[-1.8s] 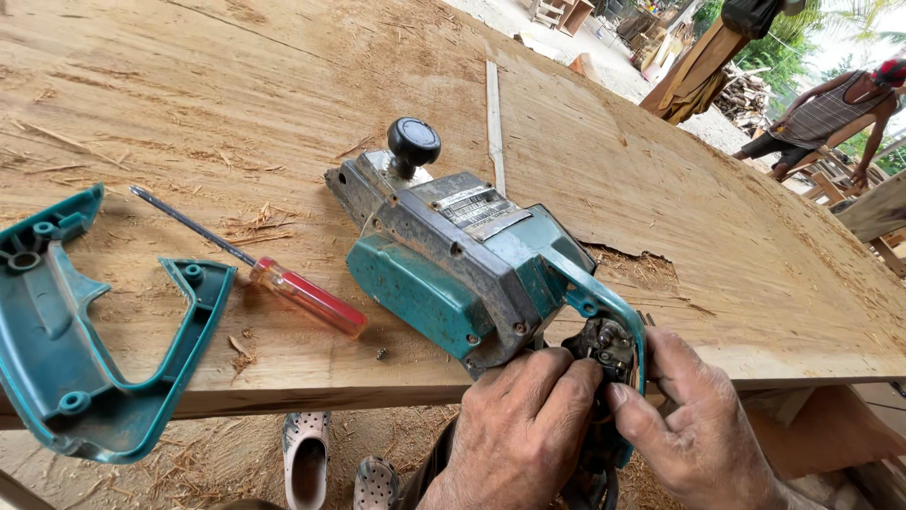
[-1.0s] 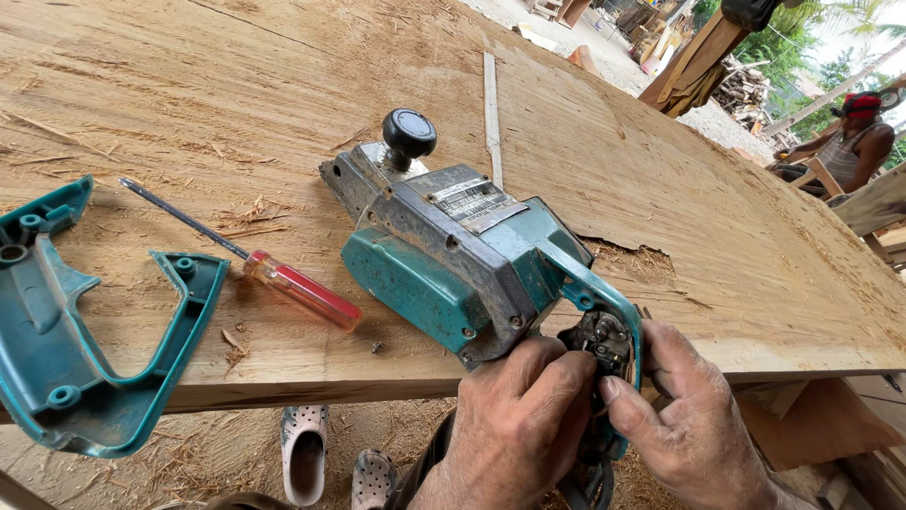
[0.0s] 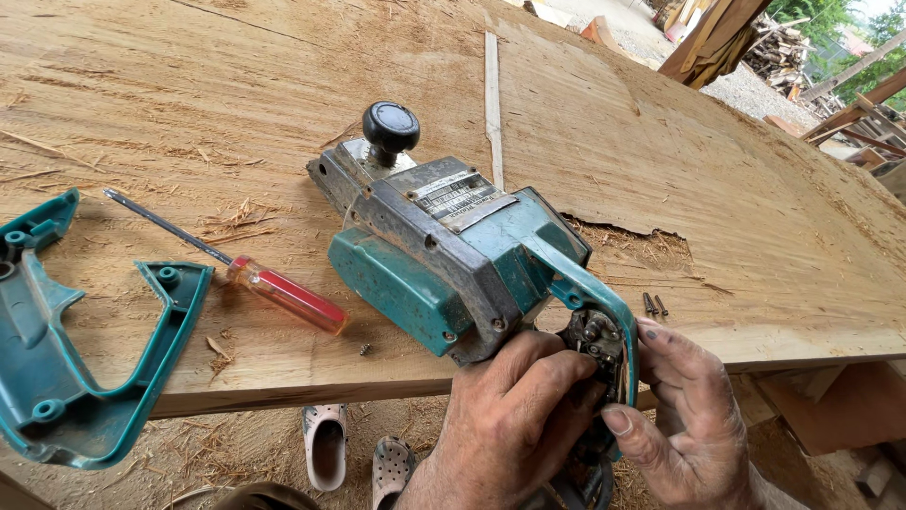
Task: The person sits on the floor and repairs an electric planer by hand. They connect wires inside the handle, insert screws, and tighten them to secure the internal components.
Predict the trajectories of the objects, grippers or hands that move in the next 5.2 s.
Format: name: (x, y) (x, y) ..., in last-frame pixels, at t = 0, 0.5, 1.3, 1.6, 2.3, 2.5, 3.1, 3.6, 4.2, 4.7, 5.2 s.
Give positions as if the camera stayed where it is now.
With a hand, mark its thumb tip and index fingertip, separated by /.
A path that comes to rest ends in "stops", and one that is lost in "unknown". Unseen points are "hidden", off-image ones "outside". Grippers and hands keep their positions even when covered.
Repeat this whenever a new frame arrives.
left hand: (594, 397)/(584, 365) (590, 408)/(588, 383) (587, 406)/(588, 373) (580, 403)/(592, 370) (579, 398)/(592, 361) (575, 391)/(581, 358) (586, 399)/(586, 361) (594, 384)/(585, 356) (592, 393)/(595, 350) (570, 382)/(562, 358) (573, 411)/(583, 360)
right hand: (619, 416)/(652, 332) (622, 413)/(654, 331) (620, 417)/(651, 330) (620, 418)/(649, 332) (615, 415)/(645, 329) (615, 415)/(642, 329) (616, 411)/(643, 327) (620, 402)/(633, 317) (619, 403)/(633, 316) (615, 402)/(634, 316) (618, 406)/(665, 335)

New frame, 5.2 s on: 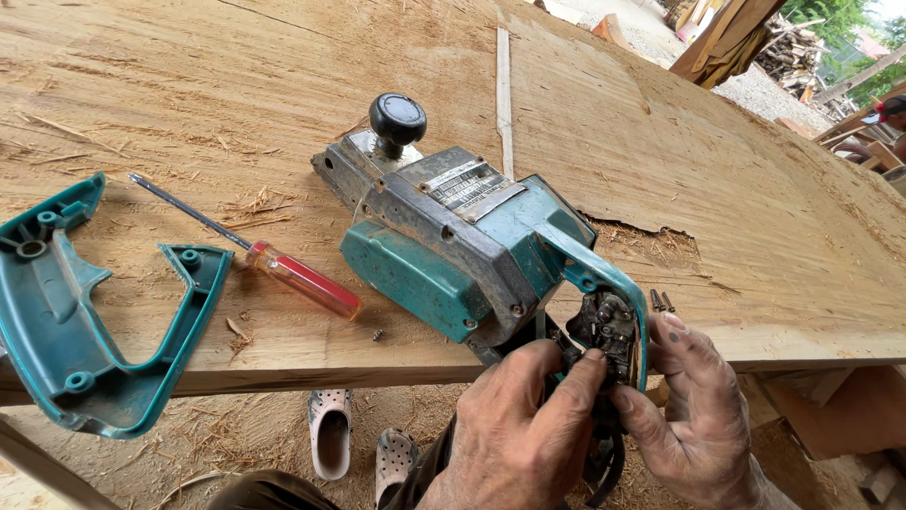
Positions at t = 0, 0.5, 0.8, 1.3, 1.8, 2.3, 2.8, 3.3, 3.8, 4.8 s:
small black electrical component with wire leads: hidden hidden hidden (572, 364) (582, 383) (593, 402) (603, 422) (605, 419) (601, 422) (612, 476)
left hand: (581, 400)/(592, 350) (596, 390)/(604, 345) (596, 384)/(603, 350) (590, 399)/(599, 367) (616, 428)/(615, 405) (576, 438)/(590, 425) (582, 459)/(598, 446) (592, 458)/(605, 441) (570, 437)/(588, 434) (615, 478)/(625, 473)
right hand: (625, 397)/(674, 328) (621, 414)/(659, 344) (621, 418)/(659, 345) (619, 407)/(667, 350) (623, 419)/(634, 402) (621, 437)/(631, 421) (620, 441)/(630, 429) (625, 441)/(635, 428) (634, 452)/(648, 436) (652, 470)/(674, 456)

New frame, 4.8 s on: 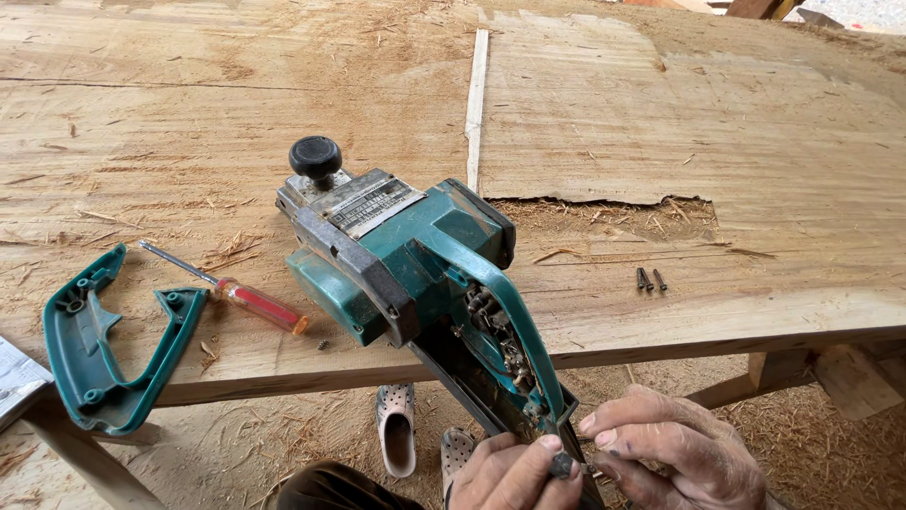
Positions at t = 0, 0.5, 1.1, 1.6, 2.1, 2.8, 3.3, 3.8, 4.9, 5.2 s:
small black electrical component with wire leads: (562, 465) (553, 483) hidden hidden hidden (559, 443) (562, 448) (564, 448) (527, 402) (518, 367)
left hand: (577, 468)/(578, 462) (580, 462)/(564, 452) (562, 455)/(560, 455) (540, 435)/(556, 428) (546, 450)/(556, 429) (532, 470)/(549, 475) (542, 477)/(550, 480) (560, 474)/(543, 473) (523, 421)/(510, 395) (512, 392)/(503, 363)
right hand: (604, 459)/(618, 442) (615, 466)/(615, 448) (604, 467)/(603, 447) (600, 452)/(600, 433) (603, 443)/(608, 426) (597, 466)/(594, 445) (590, 465)/(590, 445) (586, 464)/(601, 454) (539, 424)/(548, 409) (526, 379)/(540, 375)

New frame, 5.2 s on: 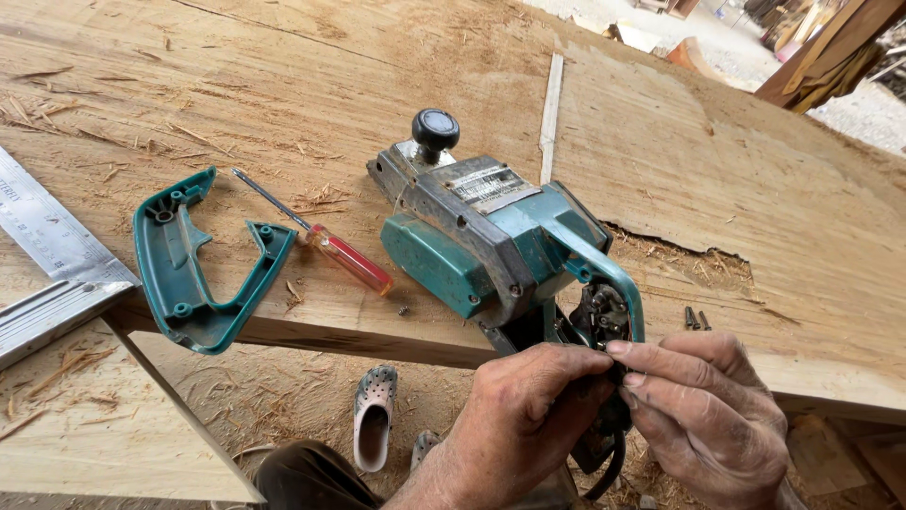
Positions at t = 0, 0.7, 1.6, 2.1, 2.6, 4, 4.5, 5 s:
small black electrical component with wire leads: (616, 373) hidden (593, 353) hidden hidden hidden hidden hidden
left hand: (606, 395)/(605, 365) (592, 370)/(601, 339) (600, 392)/(604, 360) (608, 384)/(605, 356) (610, 387)/(606, 360) (600, 395)/(612, 359) stops
right hand: (616, 385)/(643, 383) (614, 376)/(628, 370) (631, 380)/(637, 381) (627, 377)/(633, 376) (631, 381)/(635, 376) (646, 417)/(680, 390) stops

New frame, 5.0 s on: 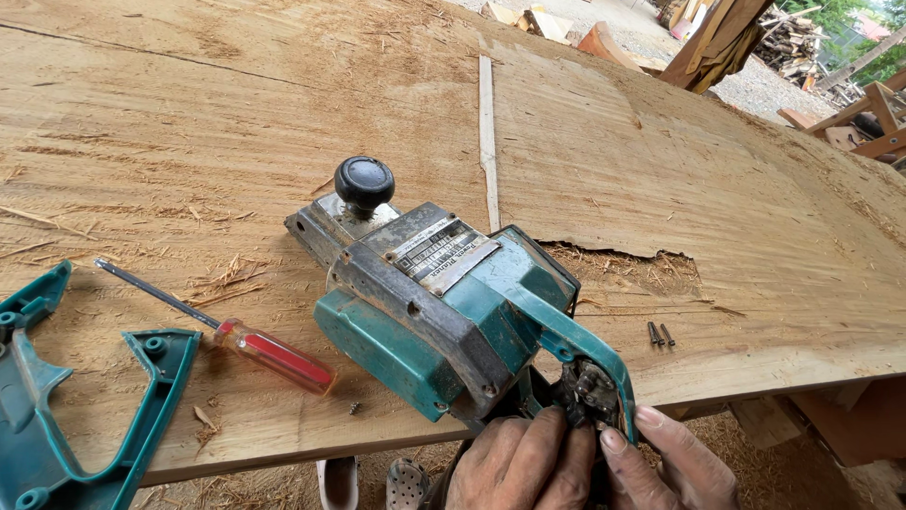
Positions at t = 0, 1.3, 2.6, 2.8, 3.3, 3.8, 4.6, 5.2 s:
small black electrical component with wire leads: hidden (552, 423) (405, 412) (398, 425) (419, 446) (441, 467) (473, 462) (473, 458)
left hand: (581, 455)/(586, 425) (570, 453)/(568, 431) (420, 446)/(406, 440) (412, 452)/(393, 451) (404, 445)/(396, 414) (429, 474)/(421, 453) (452, 466)/(465, 460) (450, 462)/(469, 450)
right hand: (618, 444)/(643, 412) (630, 431)/(640, 407) (616, 440)/(613, 419) (598, 464)/(596, 438) (572, 461)/(577, 439) (587, 435)/(597, 412) (594, 429)/(600, 407) (593, 432)/(600, 398)

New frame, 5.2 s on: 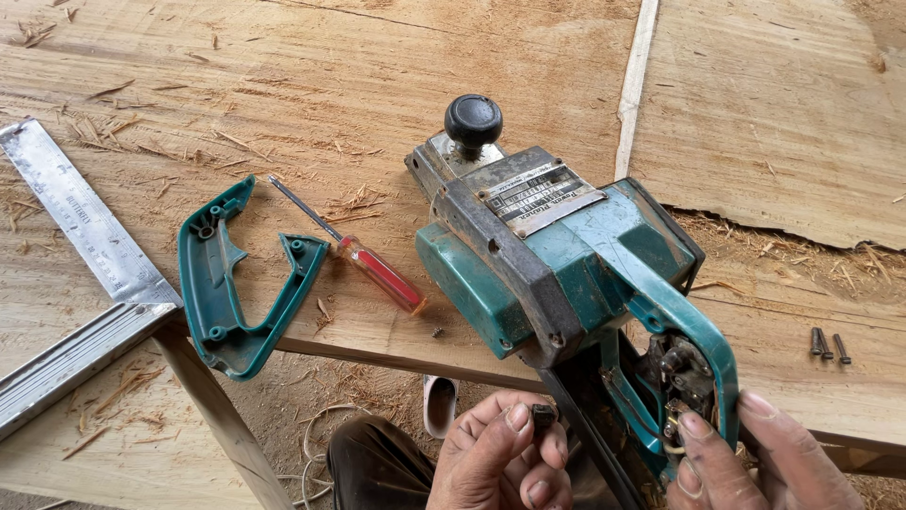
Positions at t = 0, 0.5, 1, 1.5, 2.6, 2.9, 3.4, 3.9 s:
small black electrical component with wire leads: (542, 414) (570, 418) (657, 422) hidden hidden hidden hidden hidden
left hand: (517, 410)/(540, 406) (546, 414)/(560, 417) (628, 415)/(635, 406) (663, 394)/(647, 386) (669, 390)/(660, 385) (691, 385)/(682, 383) (685, 394)/(658, 378) (701, 397)/(678, 375)
right hand: (699, 433)/(719, 399) (697, 442)/(726, 402) (707, 432)/(738, 397) (727, 441)/(761, 408) (775, 428)/(803, 378) (769, 428)/(804, 380) (756, 432)/(785, 387) (756, 438)/(777, 392)

